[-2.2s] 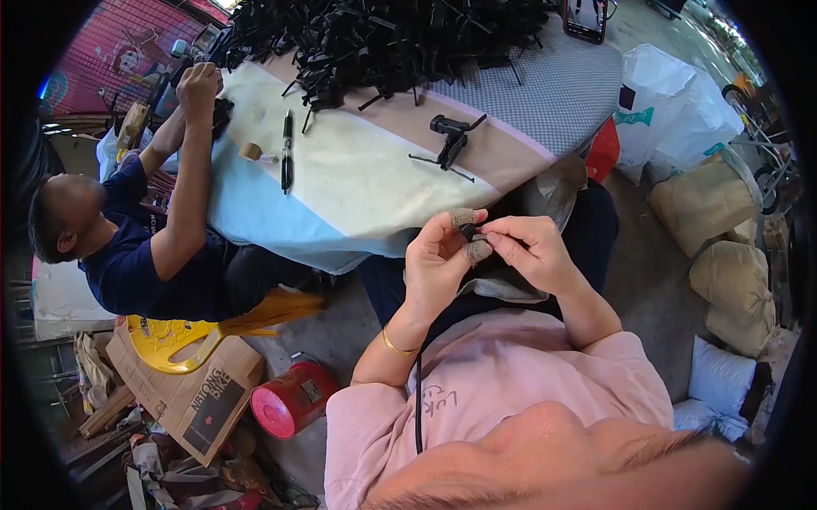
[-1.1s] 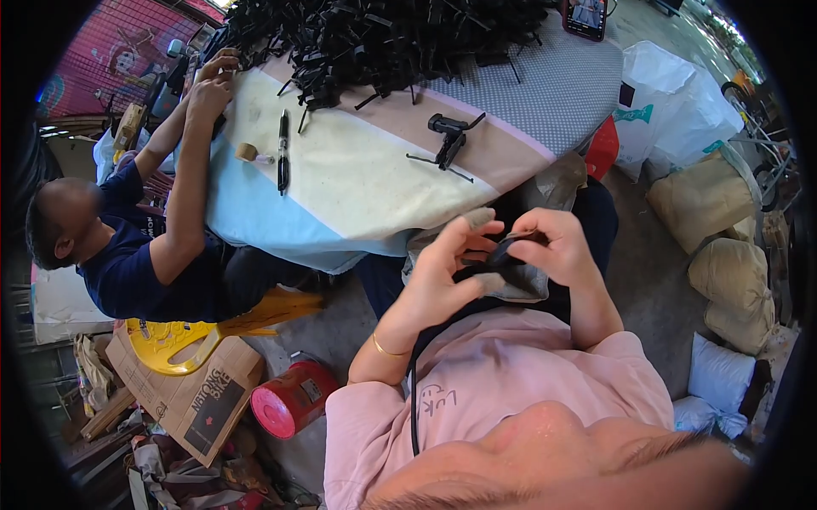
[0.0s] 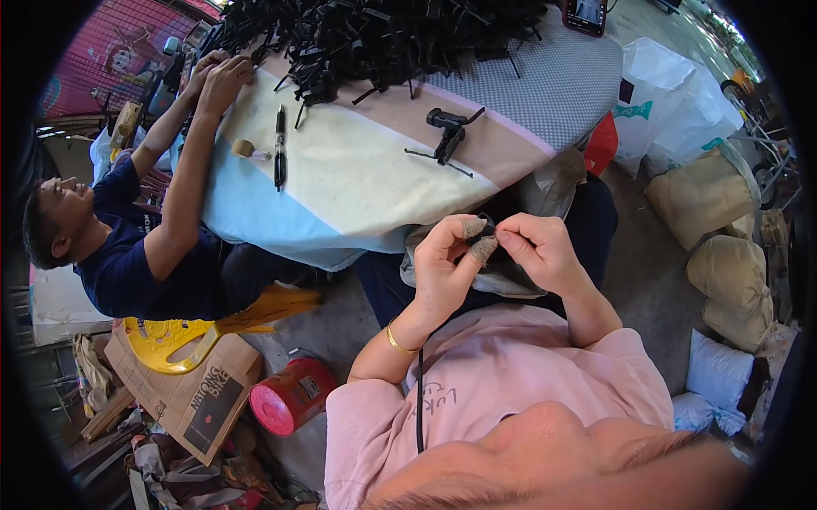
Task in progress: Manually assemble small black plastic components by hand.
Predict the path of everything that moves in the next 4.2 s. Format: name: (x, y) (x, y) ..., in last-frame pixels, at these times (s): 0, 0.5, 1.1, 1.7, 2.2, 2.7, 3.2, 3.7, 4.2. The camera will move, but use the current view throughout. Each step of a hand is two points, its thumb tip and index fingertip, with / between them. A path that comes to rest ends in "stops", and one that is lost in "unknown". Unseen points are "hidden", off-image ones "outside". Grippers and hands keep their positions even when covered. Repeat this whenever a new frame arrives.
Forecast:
black plastic clip: (486, 228) (475, 240) hidden hidden hidden hidden hidden hidden hidden
black plastic clip: (447, 119) (447, 119) (465, 216) (475, 222) (477, 222) (461, 240) (482, 247) (472, 238) (473, 249)
small metal trimming blade: hidden hidden (481, 243) (491, 233) (498, 243) (505, 253) (500, 245) (483, 244) hidden
left hand: (486, 246)/(480, 228) (476, 255)/(479, 228) (473, 256)/(461, 179) (485, 242)/(458, 205) (477, 241)/(468, 226) (449, 234)/(460, 208) (497, 274)/(490, 218) (483, 253)/(475, 217) (474, 255)/(474, 241)
right hand: (498, 237)/(497, 233) (508, 164)/(500, 139) (478, 251)/(479, 239) (503, 233)/(496, 229) (487, 237)/(484, 236) (497, 259)/(501, 248) (488, 262)/(490, 250) (492, 248)/(486, 246) (486, 251)/(480, 245)

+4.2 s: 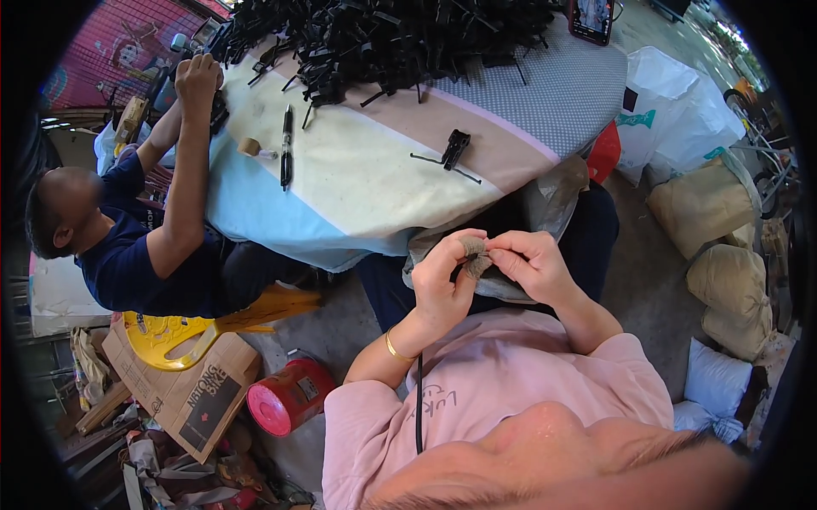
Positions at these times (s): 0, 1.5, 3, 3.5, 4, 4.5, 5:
black plastic clip: (454, 148) (499, 230) (505, 238) (485, 235) (485, 244) hidden hidden
black plastic clip: (499, 60) (499, 60) (499, 60) (499, 60) (499, 60) (485, 87) (476, 236)
small metal trimming blade: hidden hidden (520, 229) (497, 241) hidden hidden hidden
left hand: (478, 258)/(478, 244) (501, 250)/(494, 234) (511, 270)/(515, 226) (496, 249)/(487, 223) (491, 258)/(485, 221) (484, 248)/(470, 210) (493, 260)/(472, 192)
right hand: (490, 254)/(484, 248) (522, 235)/(510, 231) (498, 249)/(512, 229) (506, 240)/(497, 240) (528, 193)/(530, 171) (514, 118)/(518, 118) (487, 251)/(494, 252)

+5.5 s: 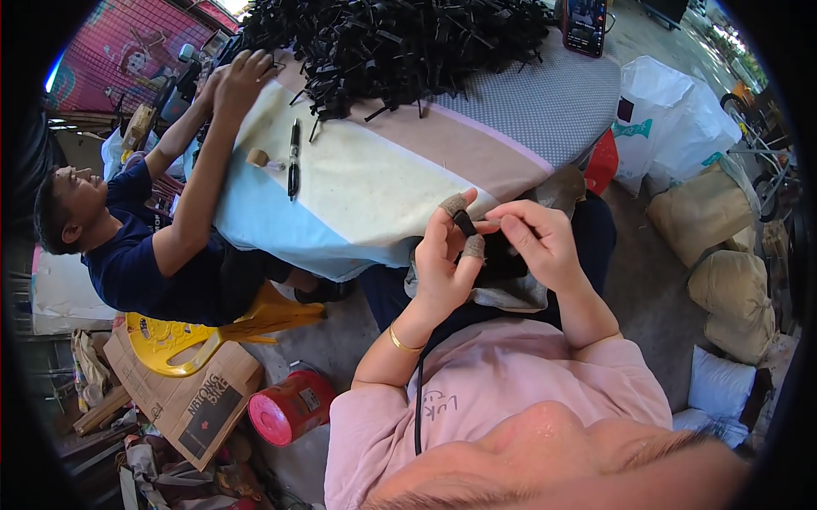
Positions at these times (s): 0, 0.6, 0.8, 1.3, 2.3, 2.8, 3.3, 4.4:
black plastic clip: (465, 223) (468, 237) (470, 234) (514, 246) (482, 230) (494, 262) hidden hidden
black plastic clip: hidden hidden hidden hidden hidden hidden (479, 141) (464, 216)
small metal trimming blade: (486, 224) (487, 231) (488, 234) (534, 226) (534, 107) (530, 66) (501, 128) hidden
left hand: (481, 240)/(464, 195) (477, 241)/(471, 221) (480, 244)/(470, 215) (487, 277)/(485, 228) (480, 247)/(474, 230) (502, 273)/(502, 240) (470, 232)/(459, 193) (479, 231)/(469, 199)
right hand: (502, 218)/(495, 213) (480, 234)/(474, 232) (488, 243)/(484, 230) (517, 237)/(514, 225) (493, 240)/(491, 236) (530, 73)/(531, 59) (516, 130)/(517, 126) (488, 219)/(479, 215)

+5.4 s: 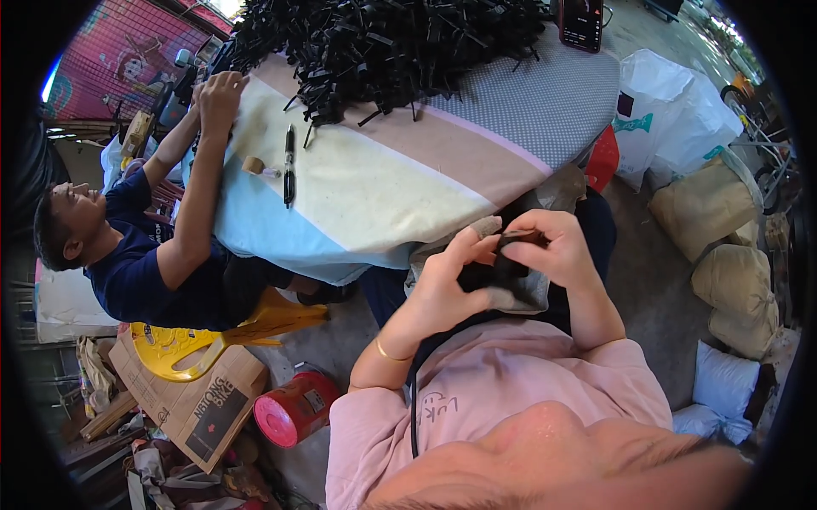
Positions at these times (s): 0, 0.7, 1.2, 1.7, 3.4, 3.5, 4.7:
black plastic clip: (506, 255) (489, 239) (481, 233) (490, 242) hidden hidden hidden
black plastic clip: hidden hidden hidden hidden (383, 67) (383, 67) (411, 74)
small metal trimming blade: (518, 235) (498, 235) hidden hidden hidden hidden (432, 58)
left hand: (494, 295)/(490, 227) (488, 256)/(487, 242) (482, 250)/(475, 234) (497, 260)/(492, 229) (406, 88)/(392, 61) (405, 87)/(391, 61) (406, 108)/(406, 72)
right hand: (506, 251)/(504, 235) (504, 240)/(491, 228) (493, 243)/(491, 244) (497, 156)/(498, 143) (411, 74)/(402, 81) (410, 74)/(401, 81) (425, 66)/(413, 69)

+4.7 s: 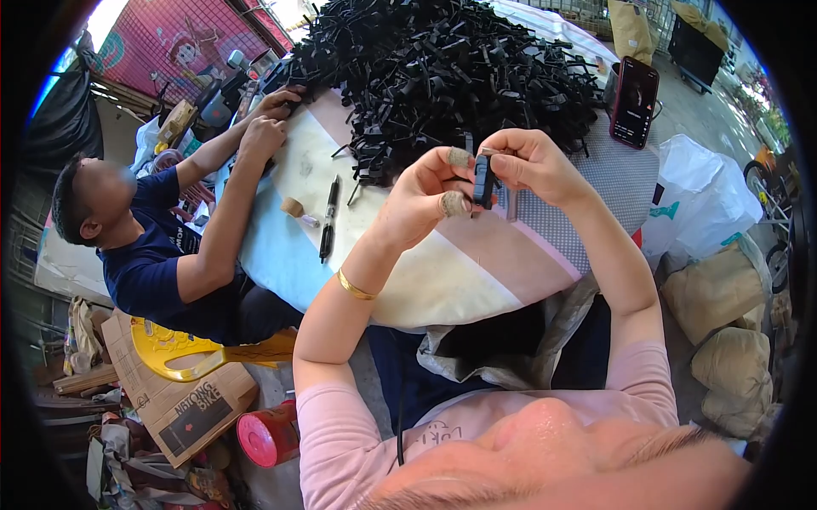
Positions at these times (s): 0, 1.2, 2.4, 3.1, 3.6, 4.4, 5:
black plastic clip: (483, 178) (460, 177) (460, 279) stops
black plastic clip: hidden hidden (444, 153) (453, 160) (487, 181) (457, 165) (457, 170)
small metal trimming blade: (498, 152) (483, 175) (470, 156) (464, 157) (498, 150) (463, 171) (480, 174)
left hand: (466, 203)/(470, 161) (461, 194)/(448, 180) (456, 168)/(442, 131) (466, 172)/(450, 147) (468, 221)/(470, 159) (466, 176)/(452, 160) (465, 178)/(453, 165)
right hand: (491, 160)/(477, 158) (485, 180)/(478, 175) (483, 153)/(469, 151) (469, 165)/(463, 164) (487, 165)/(482, 160) (475, 170)/(472, 171) (473, 172)/(468, 178)

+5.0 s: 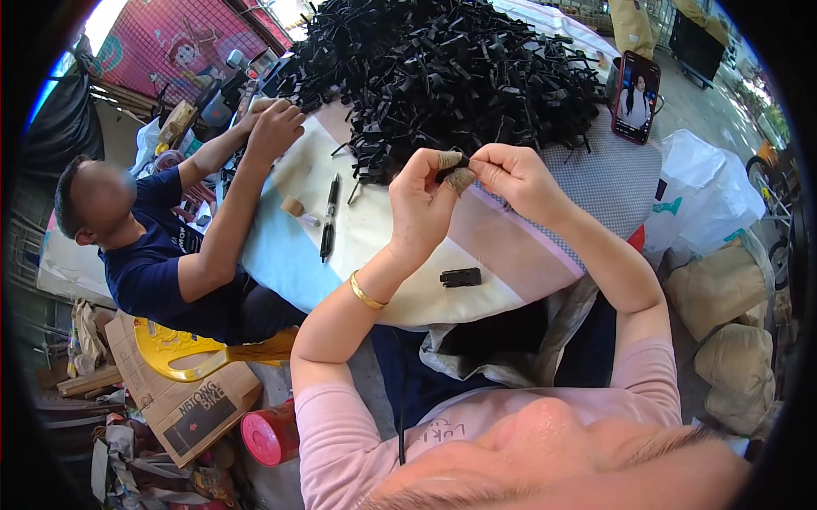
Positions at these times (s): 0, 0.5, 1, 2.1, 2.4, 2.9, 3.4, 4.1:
black plastic clip: (457, 167) (503, 222) (494, 221) (494, 221) (494, 221) (494, 221) (494, 221) hidden
black plastic clip: hidden (502, 133) (465, 162) (452, 173) (463, 183) (480, 190) (463, 159) (506, 238)
small metal trimming blade: (480, 170) (492, 172) (487, 181) (480, 174) (479, 171) (496, 164) (467, 166) (497, 162)
left hand: (465, 175)/(453, 162) (496, 238)/(491, 216) (456, 171)/(460, 137) (468, 179)/(453, 158) (483, 199)/(460, 146) (476, 196)/(474, 184) (465, 174)/(460, 156) (497, 243)/(498, 223)
right hand: (473, 169)/(468, 175) (498, 177)/(507, 170) (484, 192)/(479, 181) (473, 171)/(464, 174) (473, 187)/(472, 174) (485, 177)/(474, 171) (478, 166)/(475, 167) (507, 177)/(499, 159)

